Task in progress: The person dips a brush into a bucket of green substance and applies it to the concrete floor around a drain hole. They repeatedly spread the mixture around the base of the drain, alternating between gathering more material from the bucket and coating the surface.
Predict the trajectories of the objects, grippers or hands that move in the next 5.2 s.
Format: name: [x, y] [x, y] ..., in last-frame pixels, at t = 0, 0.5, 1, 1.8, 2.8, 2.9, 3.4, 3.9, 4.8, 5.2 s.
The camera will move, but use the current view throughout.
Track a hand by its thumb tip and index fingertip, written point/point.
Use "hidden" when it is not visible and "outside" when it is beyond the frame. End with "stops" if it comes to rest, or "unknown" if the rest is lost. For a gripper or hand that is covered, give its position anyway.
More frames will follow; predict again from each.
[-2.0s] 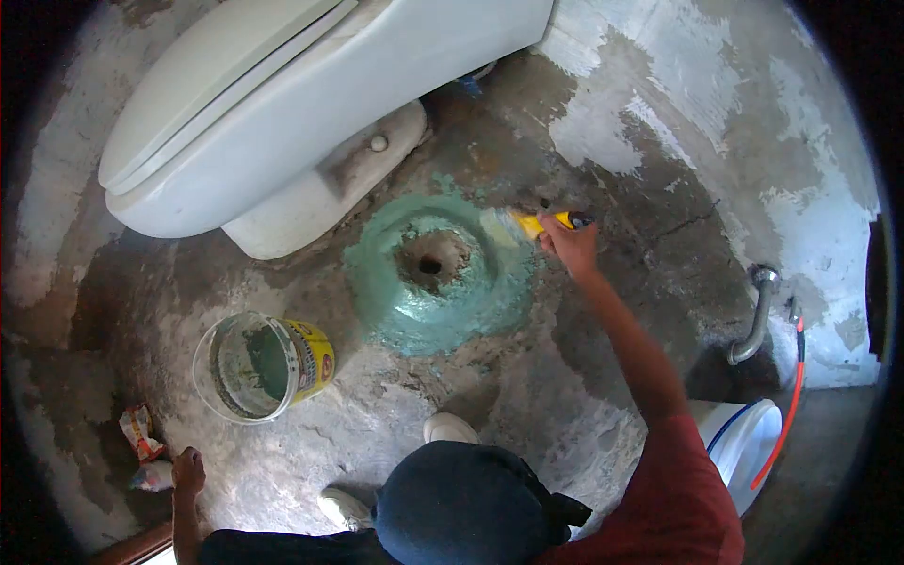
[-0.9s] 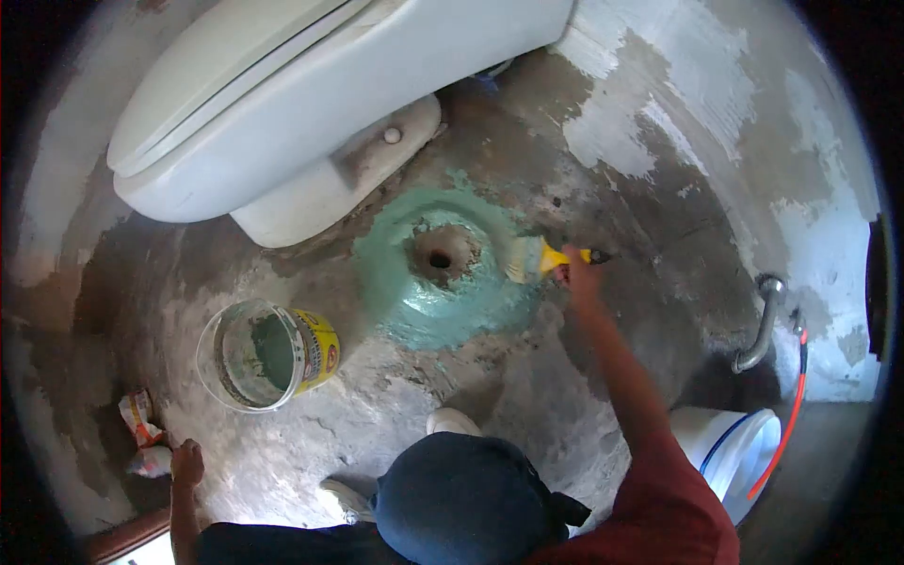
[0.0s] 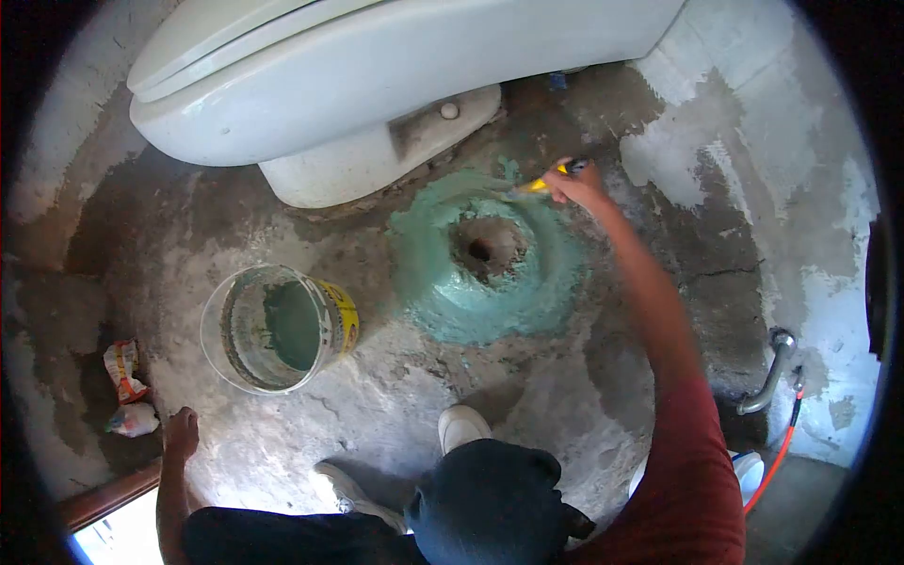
yellow-handled paintbrush: [538, 185] [454, 175] [476, 162] [464, 159] [481, 171] [485, 173] [449, 206] [449, 214] [492, 161] [550, 220]
right hand: [545, 174]/[550, 178] [454, 165]/[477, 164] [471, 151]/[495, 160] [465, 147]/[482, 162] [480, 159]/[496, 168] [484, 162]/[501, 166] [449, 208]/[453, 196] [450, 214]/[451, 207] [495, 153]/[502, 151] [559, 210]/[562, 211]

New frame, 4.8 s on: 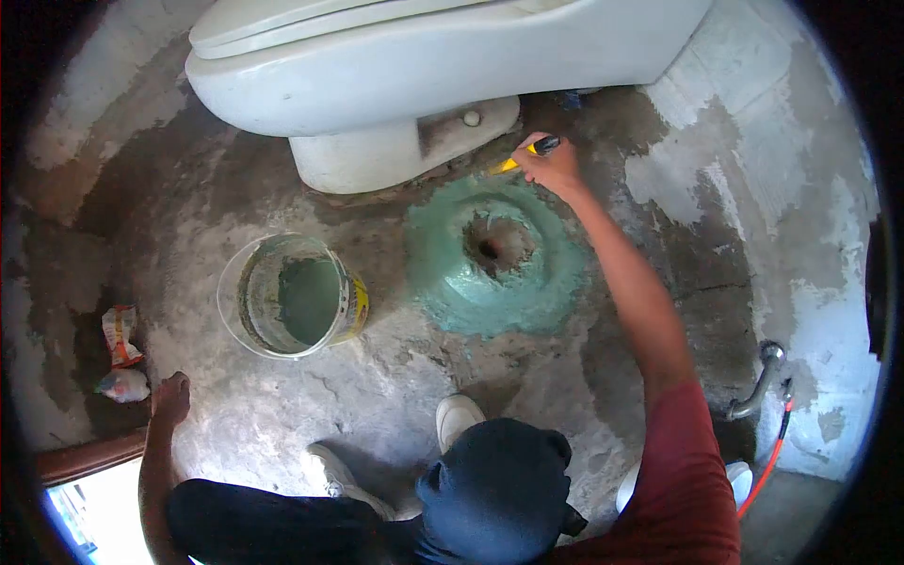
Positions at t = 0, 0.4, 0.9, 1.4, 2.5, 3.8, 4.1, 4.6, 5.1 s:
yellow-handled paintbrush: [511, 162] [558, 220] [560, 198] [600, 235] [572, 314] [512, 344] [604, 289] [571, 216] [609, 247]
left hand: [185, 381]/[184, 384] [189, 374]/[189, 376] [191, 370]/[190, 372] [192, 369]/[191, 371] [194, 366]/[192, 367] [192, 367]/[191, 369] [195, 366]/[194, 366] [191, 371]/[190, 371] [185, 365]/[184, 366]
right hand: [515, 155]/[521, 155] [567, 213]/[570, 213] [572, 182]/[575, 192] [619, 222]/[616, 232] [576, 322]/[578, 320] [514, 370]/[521, 356] [606, 297]/[613, 291] [576, 216]/[579, 210] [622, 249]/[622, 252]

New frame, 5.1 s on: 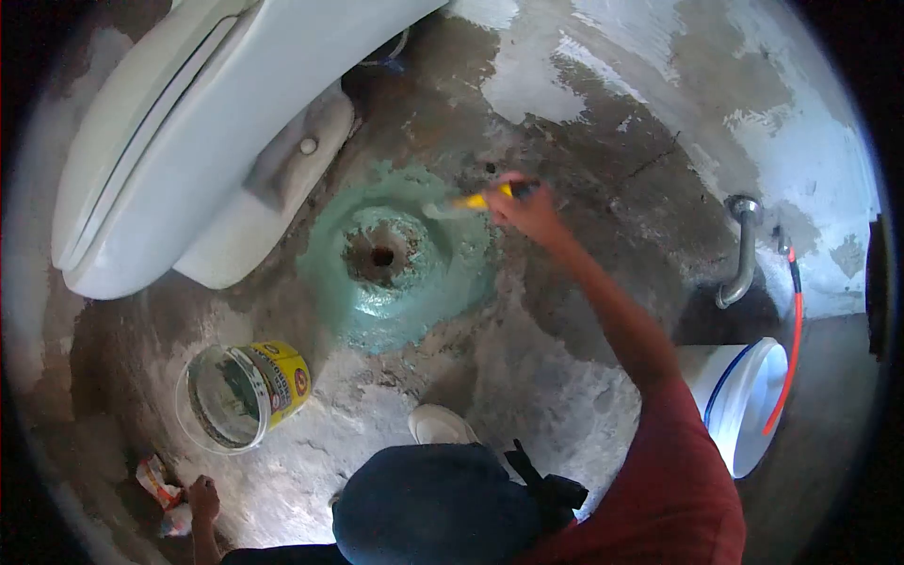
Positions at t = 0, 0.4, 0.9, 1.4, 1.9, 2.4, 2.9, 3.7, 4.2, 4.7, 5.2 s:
yellow-handled paintbrush: [475, 201] [457, 194] [483, 224] [461, 205] [475, 213] [427, 174] [467, 305] [431, 346] [493, 271] [387, 358] [438, 320]
right hand: [490, 195]/[493, 196] [462, 172]/[467, 180] [484, 197]/[493, 205] [472, 187]/[479, 202] [488, 193]/[495, 201] [435, 162]/[439, 165] [479, 314]/[479, 305] [443, 370]/[440, 353] [498, 295]/[504, 286] [407, 386]/[398, 371] [446, 352]/[446, 338]

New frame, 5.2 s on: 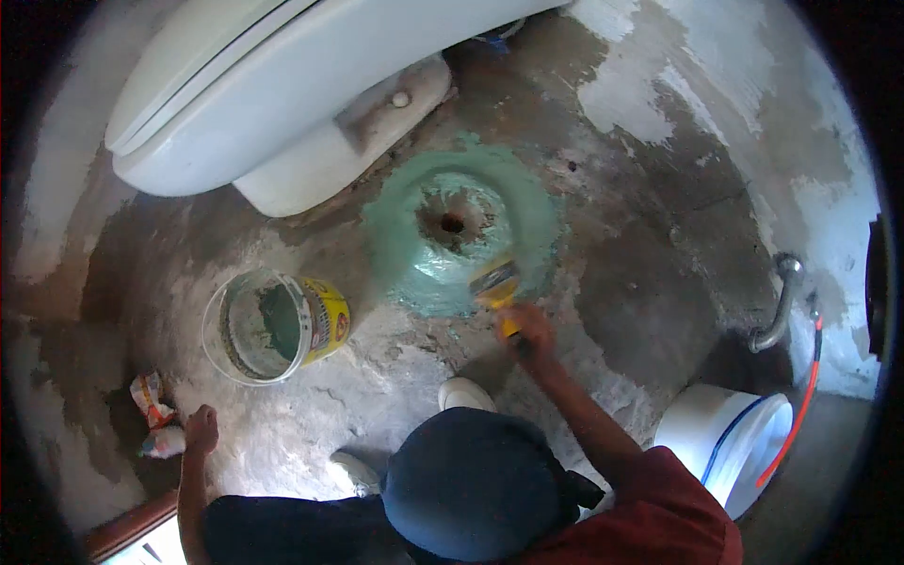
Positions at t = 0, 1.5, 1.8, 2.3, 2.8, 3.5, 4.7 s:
yellow-handled paintbrush: [501, 295] [339, 203] [370, 283] [363, 267] [364, 180] [258, 271] [330, 199]
left hand: [212, 413]/[212, 413] [168, 387]/[166, 385] [173, 385]/[169, 380] [170, 386]/[168, 379] [168, 389]/[165, 387] [172, 393]/[169, 385] [165, 399]/[163, 390]
right hand: [501, 328]/[505, 314] [330, 193]/[345, 193] [371, 291]/[368, 277] [361, 264]/[372, 258] [357, 176]/[372, 171] [249, 263]/[261, 255] [331, 174]/[339, 170]

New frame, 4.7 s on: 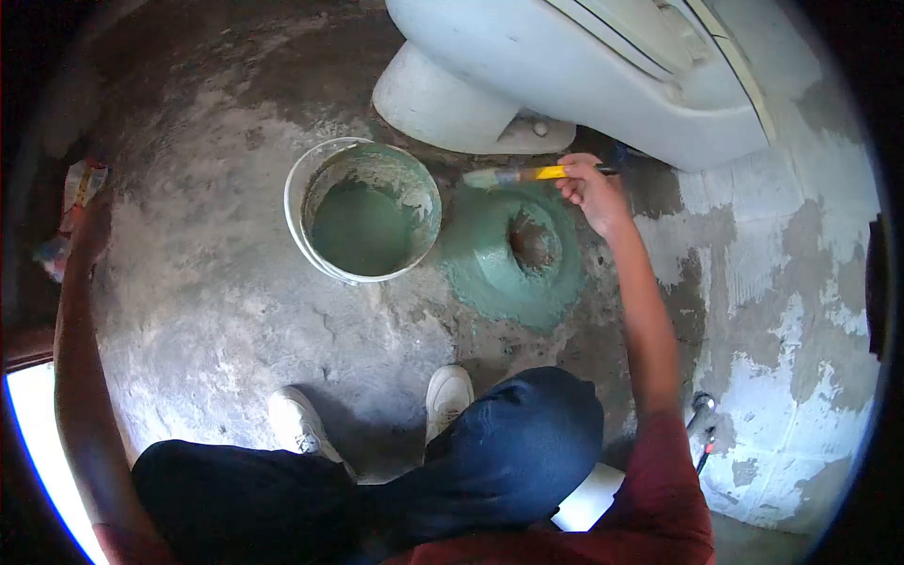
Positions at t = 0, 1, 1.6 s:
yellow-handled paintbrush: [540, 174] [529, 203] [509, 182]
right hand: [569, 165]/[564, 164] [538, 211]/[535, 203] [519, 166]/[523, 169]

